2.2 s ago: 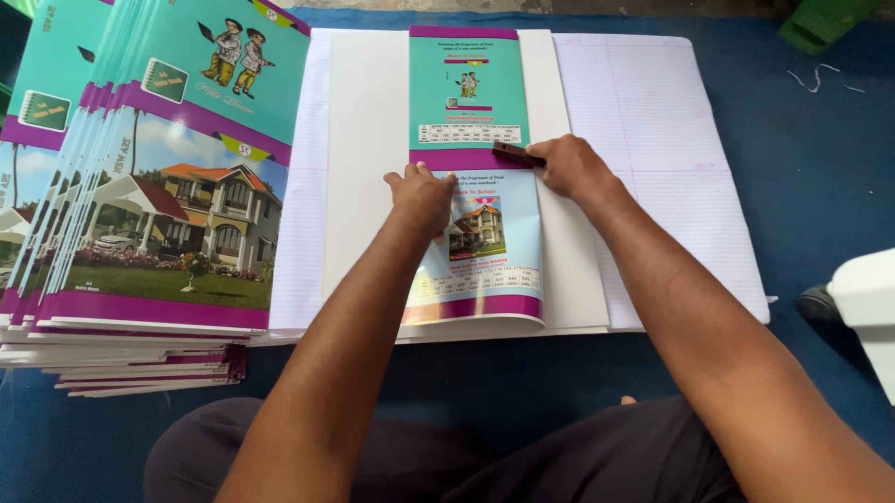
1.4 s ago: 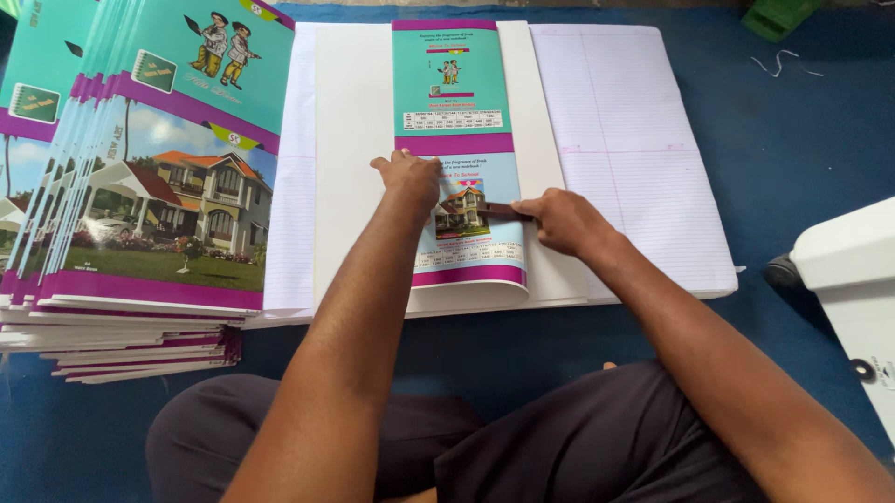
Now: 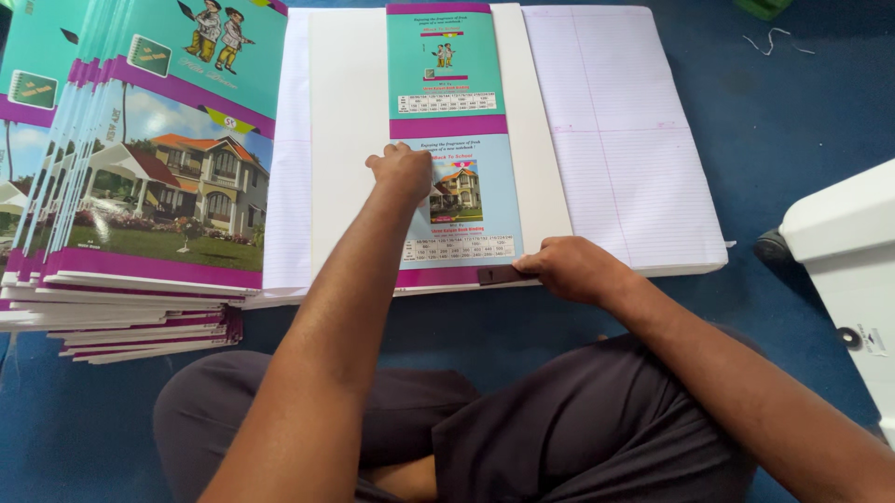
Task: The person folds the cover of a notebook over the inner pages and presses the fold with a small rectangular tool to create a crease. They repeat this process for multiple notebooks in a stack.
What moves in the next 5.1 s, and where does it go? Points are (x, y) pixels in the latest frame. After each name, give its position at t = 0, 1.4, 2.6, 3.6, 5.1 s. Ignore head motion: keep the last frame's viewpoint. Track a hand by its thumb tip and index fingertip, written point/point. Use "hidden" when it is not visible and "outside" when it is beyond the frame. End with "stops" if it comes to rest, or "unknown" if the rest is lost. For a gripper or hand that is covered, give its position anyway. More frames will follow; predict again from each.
dark brown rectangular creasing tool: (510, 272) (609, 183) (609, 199) stops
teal and purple printed notebook cover: (450, 144) (438, 136) (423, 120) (345, 110) (207, 116)
teal and purple printed notebook cover: hidden hidden (508, 223) (508, 223) (439, 139)
left hand: (418, 199)/(423, 171) (502, 199)/(463, 177) (483, 177)/(483, 177) (318, 106)/(315, 56) (148, 141)/(128, 111)
right hand: (537, 273)/(517, 270) (613, 199)/(608, 185) (534, 209)/(559, 195) (538, 201)/(564, 186) (550, 205)/(573, 197)

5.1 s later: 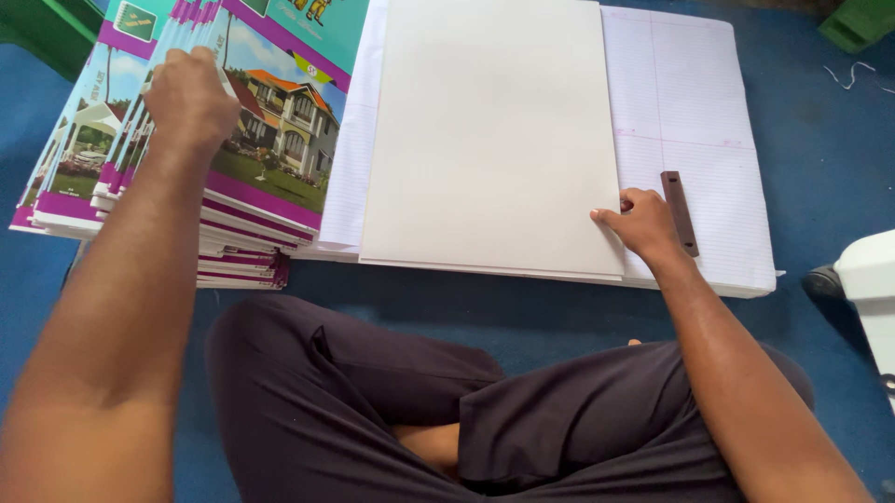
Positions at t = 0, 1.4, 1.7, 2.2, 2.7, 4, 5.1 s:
teal and purple printed notebook cover: (492, 133) (490, 103) (495, 120) (513, 125) (546, 133) (547, 142) (527, 119)
left hand: (221, 94)/(208, 62) (377, 137)/(368, 148) (379, 152)/(365, 136) (398, 163)/(384, 145) (436, 172)/(423, 152) (466, 180)/(480, 165) (491, 154)/(485, 170)
right hand: (593, 214)/(617, 210) (610, 184)/(607, 174) (609, 189)/(613, 171) (640, 169)/(629, 158) (659, 146)/(650, 132) (578, 178)/(575, 141) (497, 199)/(498, 170)

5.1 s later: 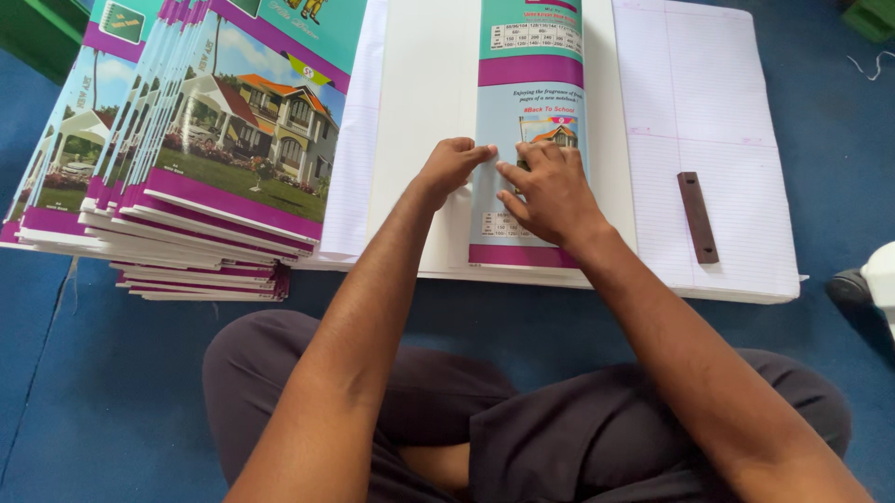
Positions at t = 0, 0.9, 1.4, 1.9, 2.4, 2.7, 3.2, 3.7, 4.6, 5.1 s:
teal and purple printed notebook cover: (531, 112) (531, 123) (528, 127) (528, 131) (528, 131) (529, 133) (527, 134) (526, 137) (524, 146) (519, 148)
left hand: (494, 149)/(488, 165) (492, 154)/(479, 170) (476, 165)/(451, 158) (466, 167)/(451, 158) (457, 165)/(450, 156) (457, 165)/(452, 156) (456, 166)/(452, 157) (488, 170)/(493, 165) (511, 197)/(506, 137) (508, 206)/(500, 144)
right hand: (501, 195)/(501, 165) (545, 129)/(564, 92) (536, 136)/(553, 98) (533, 141)/(550, 103) (529, 142)/(549, 104) (529, 145)/(552, 107) (527, 147)/(549, 108) (525, 151)/(546, 113) (538, 151)/(557, 106) (535, 157)/(551, 118)

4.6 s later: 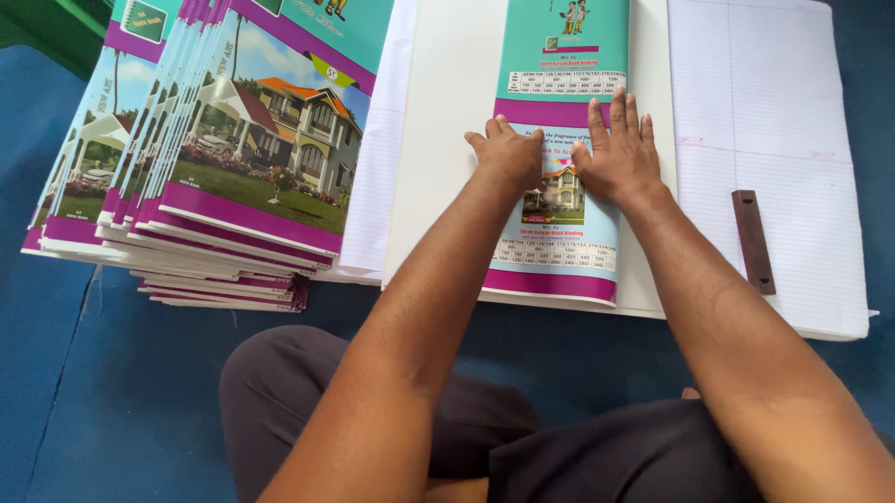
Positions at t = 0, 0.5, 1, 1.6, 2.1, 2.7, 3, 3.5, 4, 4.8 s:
dark brown rectangular creasing tool: (754, 242) (754, 242) (754, 242) (754, 242) (754, 242) (749, 240) (748, 210) (662, 126) (634, 136) (633, 68)
left hand: (543, 192)/(540, 129) (540, 202)/(534, 136) (539, 201)/(533, 134) (541, 199)/(536, 134) (539, 196)/(534, 130) (524, 187)/(525, 140) (523, 188)/(527, 133) (530, 181)/(529, 135) (528, 195)/(528, 140) (543, 196)/(532, 160)
right hand: (574, 144)/(596, 96) (570, 150)/(590, 109) (569, 151)/(601, 106) (605, 116)/(607, 97) (682, 147)/(702, 128) (723, 235)/(741, 237) (720, 212)/(732, 203) (648, 157)/(623, 130) (640, 164)/(604, 152) (631, 106)/(610, 104)

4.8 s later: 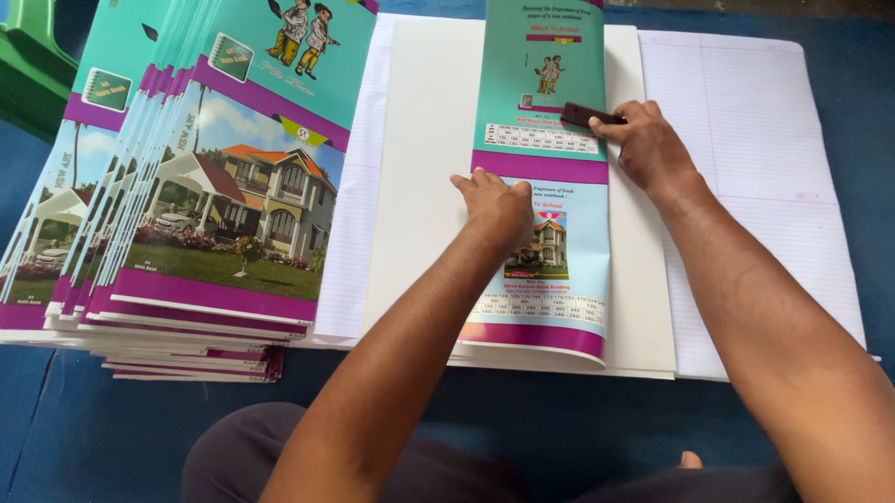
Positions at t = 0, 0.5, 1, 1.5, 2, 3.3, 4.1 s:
dark brown rectangular creasing tool: (594, 119) (587, 81) (587, 51) (592, 39) (592, 56) (612, 160) (611, 153)
teal and purple printed notebook cover: (543, 176) (543, 193) (546, 207) (551, 214) (549, 210) (537, 167) (536, 152)
left hand: (528, 224)/(516, 188) (529, 233)/(519, 197) (539, 258)/(521, 215) (541, 268)/(523, 219) (536, 263)/(520, 215) (517, 227)/(515, 166) (521, 218)/(512, 155)
right hand: (610, 133)/(589, 131) (601, 101)/(598, 103) (603, 73)/(606, 79) (627, 82)/(609, 52) (630, 98)/(609, 66) (617, 175)/(590, 146) (617, 161)/(590, 136)

